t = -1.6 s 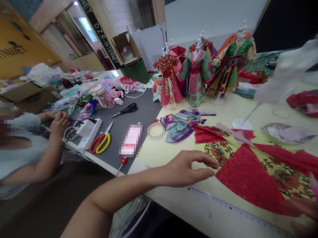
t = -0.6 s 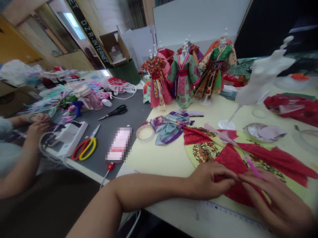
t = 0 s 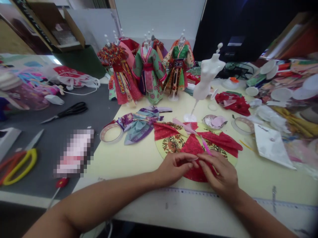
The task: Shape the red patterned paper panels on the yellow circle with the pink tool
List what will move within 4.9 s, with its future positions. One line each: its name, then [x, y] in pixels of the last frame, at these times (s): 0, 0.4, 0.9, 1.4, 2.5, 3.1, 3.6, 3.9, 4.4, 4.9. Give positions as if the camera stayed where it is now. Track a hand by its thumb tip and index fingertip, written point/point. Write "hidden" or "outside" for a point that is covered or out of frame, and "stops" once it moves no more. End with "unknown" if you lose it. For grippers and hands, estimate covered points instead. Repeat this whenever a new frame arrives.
pink pen-shaped craft tool: [208, 151] [207, 153] [207, 156] [206, 156] [203, 153] [203, 153] [200, 150] [209, 150] [201, 153] [199, 159]
left hand: [196, 166]/[199, 160] [195, 166]/[200, 162] [194, 166]/[197, 163] [194, 166]/[196, 160] [192, 164]/[194, 165] [192, 164]/[193, 166] [189, 161]/[190, 165] [191, 155]/[190, 155] [191, 157]/[184, 148] [189, 155]/[183, 146]
right hand: [203, 162]/[199, 156] [201, 163]/[199, 159] [200, 165]/[198, 162] [198, 166]/[197, 164] [199, 165]/[196, 163] [199, 166]/[196, 165] [199, 166]/[199, 170] [205, 161]/[202, 160] [198, 167]/[190, 154] [197, 169]/[189, 156]

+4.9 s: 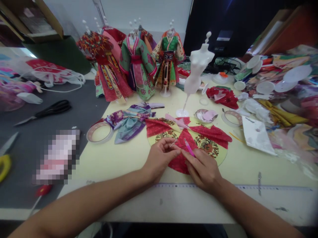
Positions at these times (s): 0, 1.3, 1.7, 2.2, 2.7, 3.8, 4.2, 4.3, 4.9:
pink pen-shaped craft tool: [191, 153] [203, 160] [203, 166] [203, 165] [204, 166] [207, 164] [207, 163] [208, 163] [211, 164]
left hand: [182, 150]/[176, 141] [180, 147]/[174, 138] [180, 147]/[172, 137] [180, 147]/[173, 138] [181, 147]/[173, 138] [183, 152]/[178, 141] [180, 156]/[183, 142] [180, 156]/[183, 141] [178, 151]/[180, 138]
right hand: [190, 163]/[181, 151] [202, 163]/[196, 153] [202, 166]/[196, 163] [202, 166]/[196, 163] [202, 165]/[196, 162] [205, 165]/[199, 161] [205, 165]/[199, 160] [205, 165]/[199, 159] [207, 165]/[202, 161]

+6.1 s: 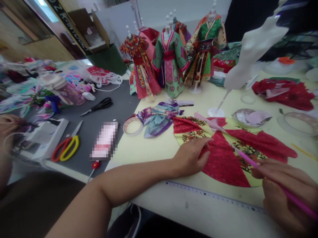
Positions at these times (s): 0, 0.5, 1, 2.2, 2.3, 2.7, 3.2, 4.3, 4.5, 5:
pink pen-shaped craft tool: [273, 180] [278, 177] [295, 204] [297, 220] [295, 220] [291, 218] [290, 217] [285, 211] stops
left hand: [209, 153]/[214, 140] [210, 155]/[216, 142] [210, 155]/[216, 143] [229, 205]/[240, 202] [230, 207]/[240, 202] [233, 219]/[246, 209] [238, 236]/[252, 224] [240, 228]/[252, 208] [234, 200]/[251, 183] [232, 196]/[257, 178]
right hand: [258, 179]/[253, 172] [260, 173]/[254, 167] [286, 203]/[276, 197] [290, 216]/[284, 218] [288, 216]/[282, 218] [282, 213]/[278, 217] [281, 212]/[277, 215] [276, 206]/[273, 210] [278, 206]/[275, 211] [277, 206]/[276, 211]

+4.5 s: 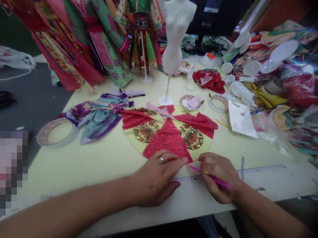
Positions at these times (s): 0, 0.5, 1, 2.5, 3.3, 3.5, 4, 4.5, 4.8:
pink pen-shaped craft tool: [209, 177] [210, 176] [220, 175] [207, 151] [176, 140] [176, 140] [175, 140] [175, 141] [177, 143]
left hand: [178, 183]/[188, 162] [178, 178]/[192, 156] [178, 175]/[191, 151] [169, 152]/[170, 150] [165, 148]/[169, 150] [165, 148]/[168, 149] [166, 150]/[170, 149] [166, 149]/[169, 152] [163, 147]/[166, 149]
right hand: [206, 174]/[203, 180] [205, 174]/[204, 180] [216, 173]/[212, 177] [203, 157]/[196, 151] [174, 148]/[170, 147] [173, 148]/[170, 149] [173, 150]/[170, 151] [173, 150]/[170, 150] [173, 153]/[168, 146]

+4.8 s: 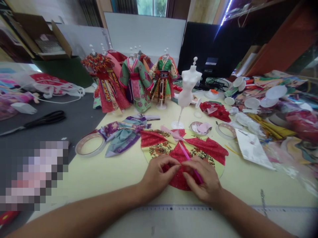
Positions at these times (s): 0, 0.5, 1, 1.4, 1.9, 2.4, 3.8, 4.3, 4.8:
pink pen-shaped craft tool: [191, 163] [190, 162] [188, 162] [190, 169] [192, 163] [189, 162] [190, 165] [197, 168] [203, 181]
left hand: [179, 166]/[181, 168] [180, 168]/[181, 172] [179, 171]/[181, 174] [173, 166]/[175, 170] [181, 167]/[180, 163] [182, 167]/[177, 161] [180, 167]/[176, 156] [180, 166]/[175, 154] [178, 161]/[172, 151]
right hand: [187, 173]/[183, 165] [187, 170]/[183, 168] [188, 170]/[184, 171] [188, 177]/[187, 182] [189, 169]/[185, 168] [188, 170]/[182, 166] [189, 173]/[182, 167] [196, 173]/[188, 163] [205, 184]/[194, 178]

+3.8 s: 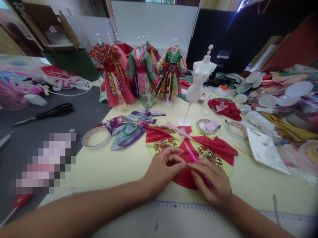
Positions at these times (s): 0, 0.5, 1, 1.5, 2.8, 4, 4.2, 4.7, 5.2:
pink pen-shaped craft tool: [198, 164] [205, 167] [213, 182] [210, 181] [211, 181] [210, 167] [211, 159] [196, 167] [192, 166]
left hand: [187, 165]/[182, 153] [187, 164]/[181, 152] [185, 159]/[179, 148] [183, 159]/[177, 148] [183, 160]/[178, 148] [176, 147]/[173, 131] [173, 158]/[173, 140] [169, 157]/[173, 142] [169, 156]/[174, 143]
right hand: [196, 172]/[189, 165] [203, 172]/[196, 162] [215, 185]/[203, 178] [210, 184]/[200, 178] [210, 182]/[201, 178] [209, 166]/[207, 166] [211, 159]/[210, 160] [196, 167]/[195, 168] [194, 166]/[193, 167]

